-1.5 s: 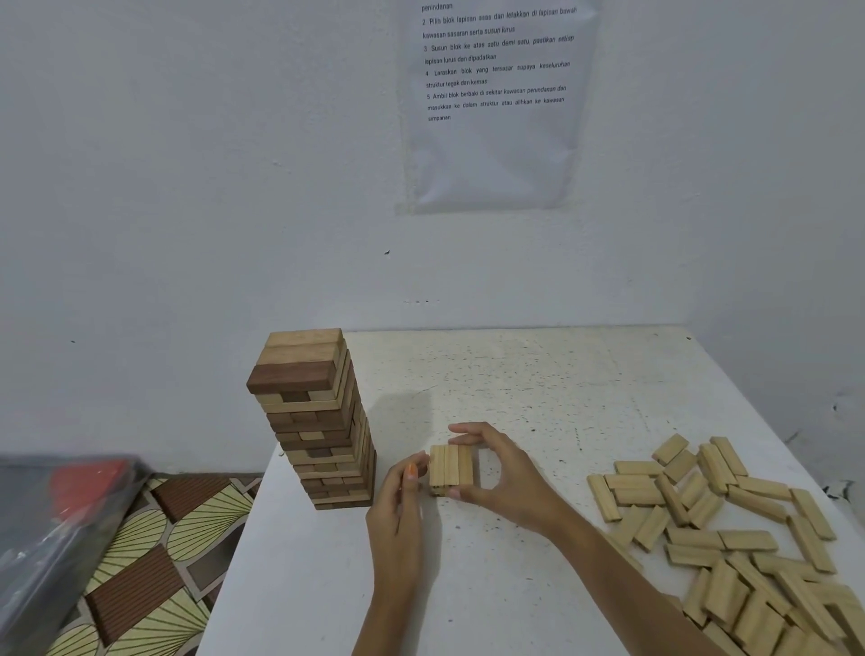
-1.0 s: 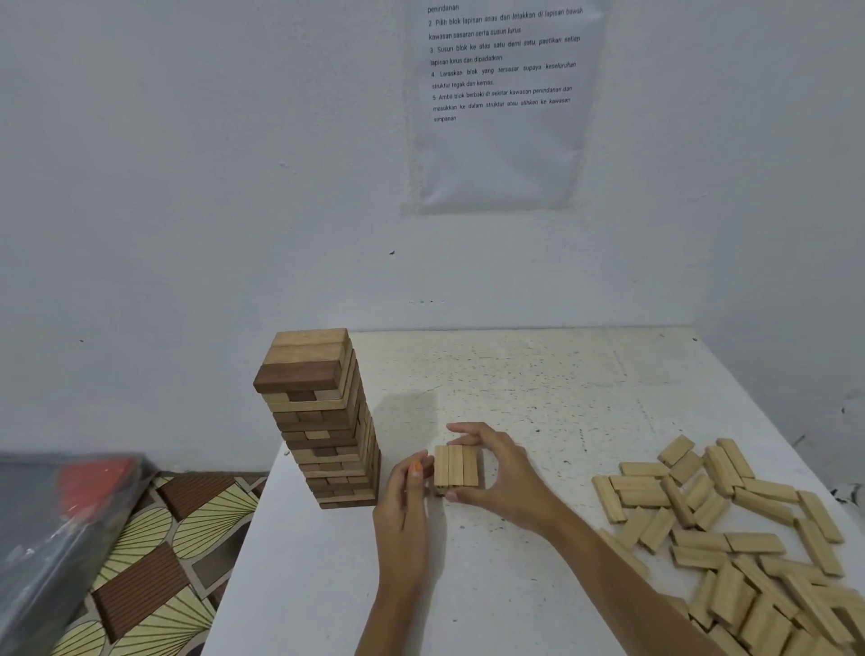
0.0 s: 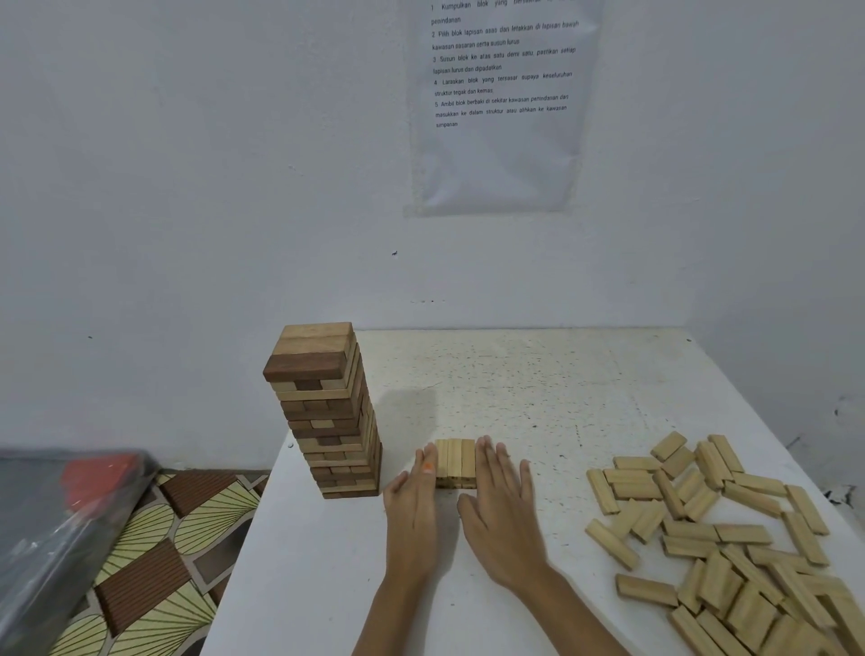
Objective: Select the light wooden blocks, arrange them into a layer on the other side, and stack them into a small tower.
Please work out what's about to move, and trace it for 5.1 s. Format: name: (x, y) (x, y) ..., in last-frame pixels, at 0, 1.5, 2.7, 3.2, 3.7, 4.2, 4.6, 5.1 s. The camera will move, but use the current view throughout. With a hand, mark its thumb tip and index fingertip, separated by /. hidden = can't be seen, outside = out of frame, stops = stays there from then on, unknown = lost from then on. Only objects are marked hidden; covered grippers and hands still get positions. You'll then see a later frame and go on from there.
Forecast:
light wooden block: hidden hidden hidden (750, 582) (587, 542) (500, 557) (508, 557) (507, 572)
light wooden block: hidden hidden hidden (834, 602) (622, 547) (532, 560) (532, 560) (518, 560)
light wooden block: hidden hidden hidden outside (691, 576) (609, 564) (556, 556) (531, 551)
left hand: (454, 479)/(447, 454) (622, 551)/(622, 513) (722, 550)/(763, 542) (768, 557)/(780, 546) (590, 542)/(593, 500) (496, 552)/(500, 514) (491, 549)/(501, 516) (504, 567)/(499, 526)
right hand: (471, 493)/(489, 434) (672, 551)/(662, 522) (846, 636)/(864, 599) (859, 621)/outside (634, 553)/(633, 542) (548, 510)/(529, 500) (557, 542)/(561, 522) (520, 584)/(520, 518)

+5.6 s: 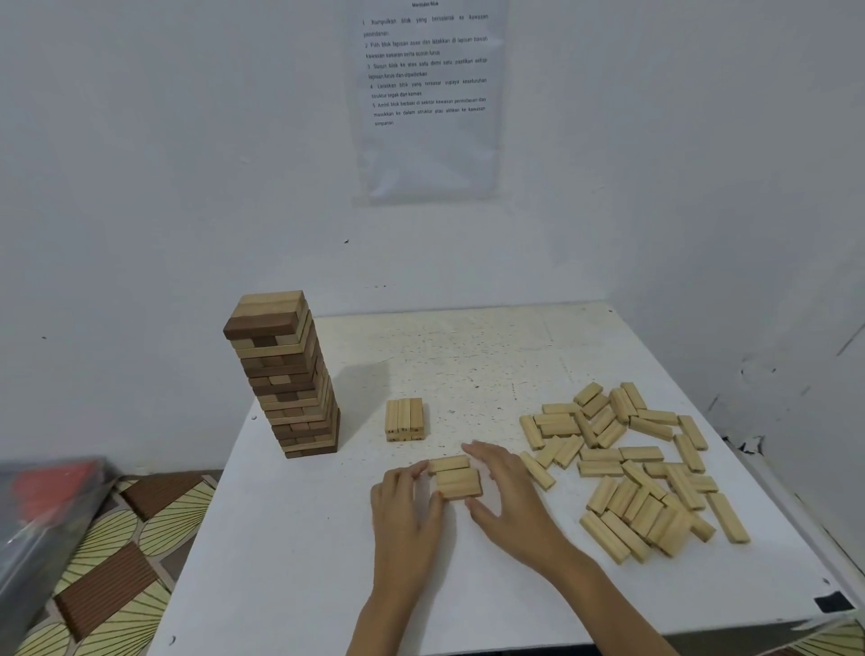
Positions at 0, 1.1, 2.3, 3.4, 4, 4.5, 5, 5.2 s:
light wooden block: (459, 490) (455, 489) (455, 490) (411, 433) (402, 420) stops
light wooden block: (457, 477) (454, 476) (454, 477) (410, 422) (402, 408) stops
light wooden block: (449, 464) (452, 464) (452, 464) (412, 411) (402, 398) stops
left hand: (442, 482)/(434, 456) (445, 501)/(419, 446) (435, 512)/(428, 478) (387, 433)/(389, 402) (382, 416)/(379, 394) (394, 421)/(382, 400) (389, 425)/(381, 403) (395, 430)/(385, 404)
right hand: (467, 495)/(461, 442) (473, 488)/(481, 462) (447, 494)/(447, 476) (406, 444)/(407, 400) (395, 425)/(394, 383) stops

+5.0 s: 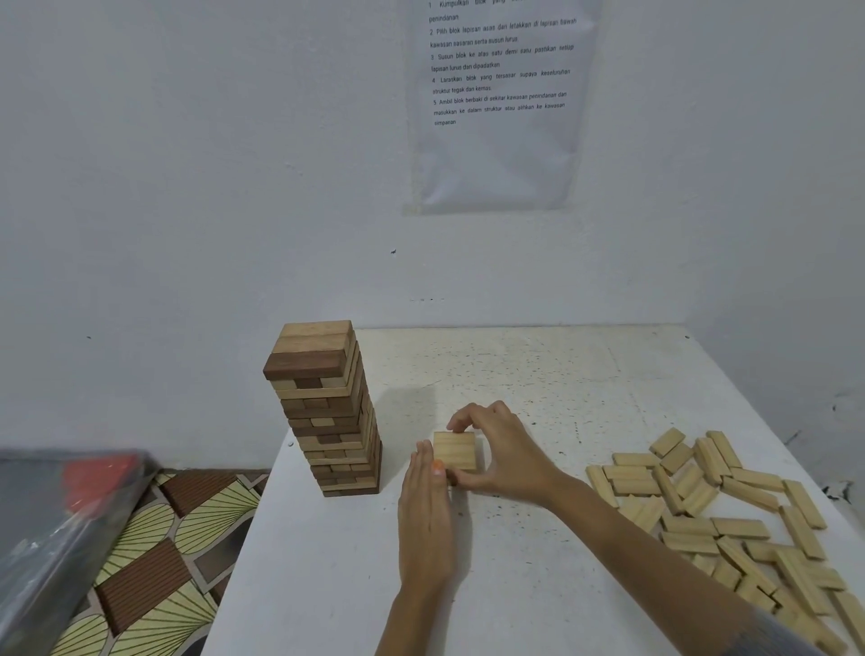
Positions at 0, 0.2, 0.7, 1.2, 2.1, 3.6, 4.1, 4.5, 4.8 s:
light wooden block: hidden hidden hidden hidden hidden (664, 539) (501, 545) (499, 572) (504, 572)
light wooden block: hidden hidden hidden hidden hidden (735, 561) (550, 545) (531, 582) (531, 582)
light wooden block: hidden hidden hidden hidden hidden (787, 586) (597, 547) (578, 568) (564, 583)
left hand: (438, 469)/(428, 440) (443, 473)/(432, 442) (431, 457)/(428, 437) (521, 519)/(528, 488) (753, 601)/(766, 582) (668, 530)/(665, 509) (500, 533)/(494, 503) (488, 566)/(487, 527) (488, 570)/(498, 535)
right hand: (449, 471)/(450, 430) (446, 472)/(447, 424) (510, 451)/(490, 430) (553, 525)/(534, 506) (764, 625)/(779, 595) (732, 568)/(747, 565) (559, 542)/(567, 523) (553, 545)/(538, 519) (555, 557)/(553, 536)

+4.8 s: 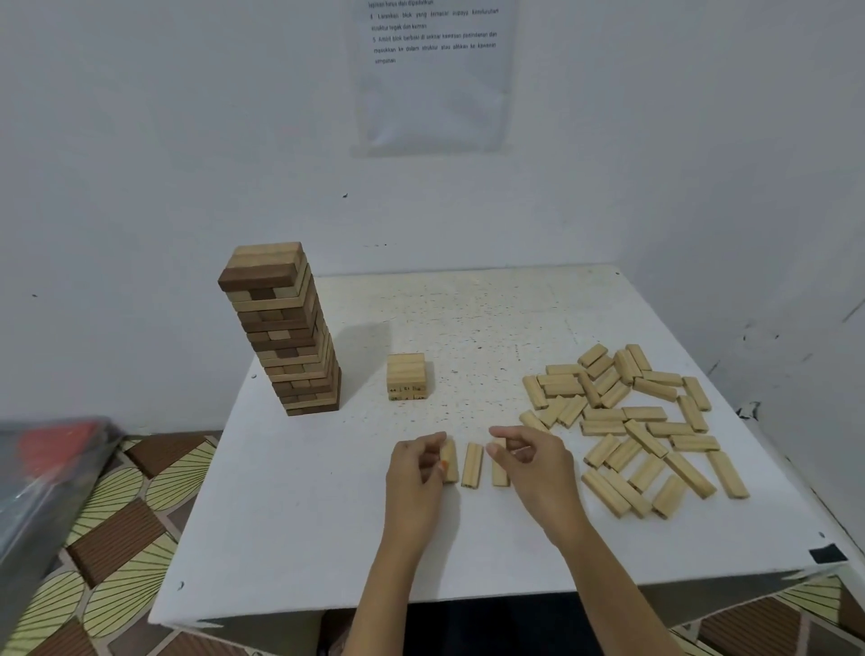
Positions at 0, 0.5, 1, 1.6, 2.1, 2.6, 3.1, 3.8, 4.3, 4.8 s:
light wooden block: (449, 460) (457, 465) (457, 464) (443, 444) (406, 376) (392, 360) stops
light wooden block: (472, 465) (471, 465) (472, 464) (457, 445) (419, 375) (404, 360) stops
light wooden block: (499, 463) (488, 463) (487, 464) (472, 444) (432, 373) (416, 357) stops
left hand: (435, 460)/(444, 431) (462, 486)/(457, 426) (464, 488)/(447, 429) (446, 472)/(432, 422) (411, 394)/(401, 357) (380, 359)/(386, 338) (379, 357)/(387, 341) (383, 366)/(383, 347) (377, 365)/(383, 349) (389, 358)/(403, 361)
right hand: (491, 442)/(490, 428) (475, 489)/(476, 423) (473, 489)/(473, 420) (459, 468)/(461, 409) (426, 397)/(422, 342) (407, 381)/(405, 330) (407, 383)/(406, 335) (401, 386)/(396, 334) (401, 381)/(402, 323) (423, 390)/(432, 347)

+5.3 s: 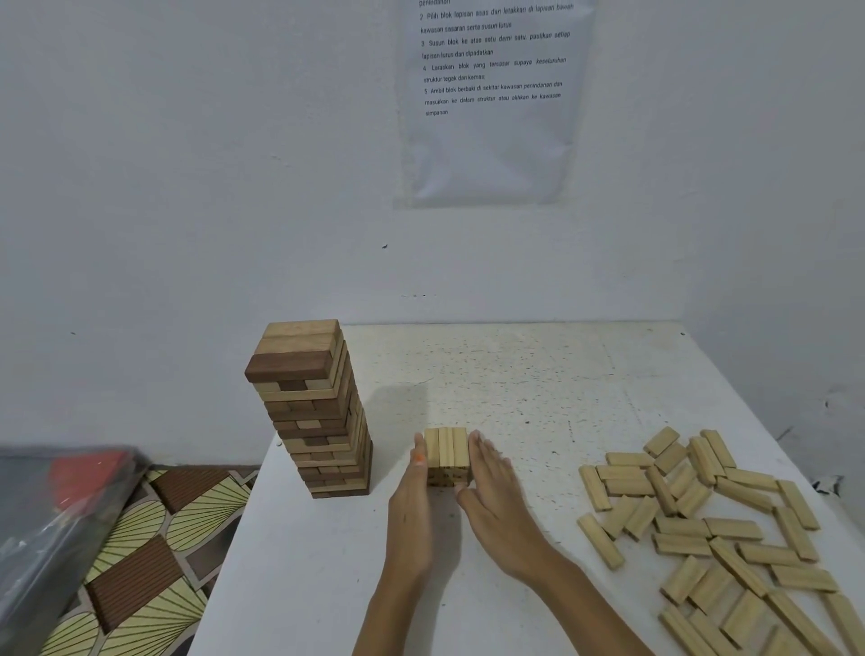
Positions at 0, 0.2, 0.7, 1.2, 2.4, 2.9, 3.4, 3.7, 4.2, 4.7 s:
light wooden block: hidden hidden hidden hidden (703, 560) (716, 541) (705, 516) (687, 511) (614, 506) (515, 537)
light wooden block: hidden hidden hidden hidden (782, 561) (782, 561) (732, 526) (748, 512) (670, 503) (550, 562)
light wooden block: hidden hidden hidden hidden (755, 622) (836, 591) (781, 562) (750, 546) (701, 521) (576, 525)
left hand: (430, 443)/(440, 440) (424, 443)/(438, 431) (476, 440)/(473, 404) (633, 510)/(641, 475) (706, 570)/(731, 518) (723, 549)/(755, 522) (717, 522)/(732, 495) (700, 516)/(701, 486) (610, 498)/(619, 474) (502, 537)/(526, 506)
right hand: (458, 479)/(474, 426) (457, 478)/(472, 426) (506, 446)/(490, 422) (672, 519)/(654, 496) (719, 631)/(774, 611) (842, 576)/(822, 549) (727, 527)/(729, 494) (728, 509)/(742, 502) (658, 497)/(657, 492) (540, 525)/(545, 519)

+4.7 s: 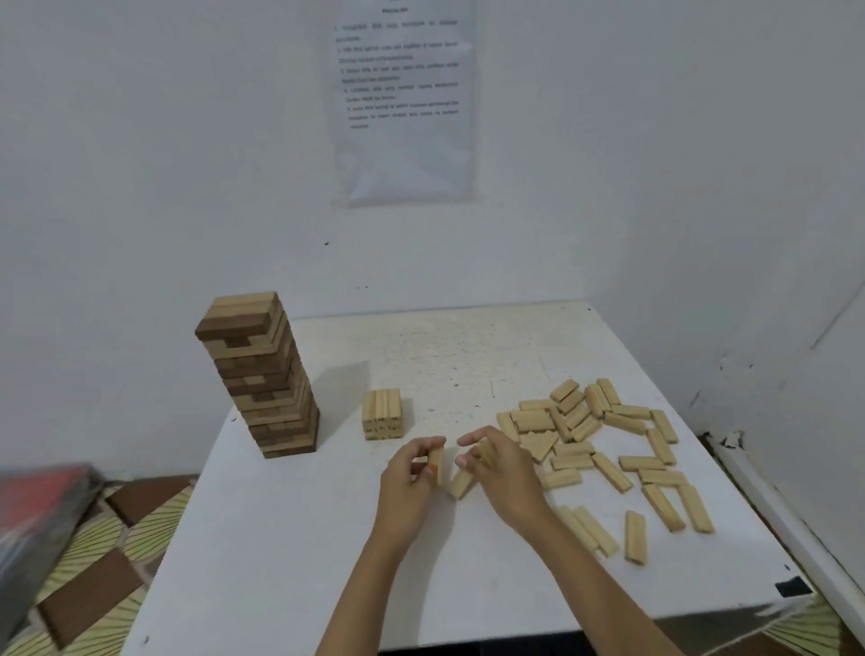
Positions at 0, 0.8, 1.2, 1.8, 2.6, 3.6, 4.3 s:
light wooden block: (435, 465) (426, 479) (425, 484) (435, 492) stops
light wooden block: (464, 482) (444, 477) (434, 476) stops
light wooden block: (487, 453) (458, 480) (448, 468) (433, 463) stops
left hand: (426, 469)/(445, 441) (414, 480)/(421, 453) (420, 482)/(410, 446) (424, 508)/(399, 447) (426, 503)/(404, 448) (425, 506)/(402, 450) (416, 509)/(409, 473)
right hand: (458, 457)/(459, 448) (455, 468)/(460, 446) (429, 507)/(437, 442) (443, 491)/(466, 437) (457, 485)/(469, 460) (447, 492)/(461, 444) (433, 496)/(432, 477)

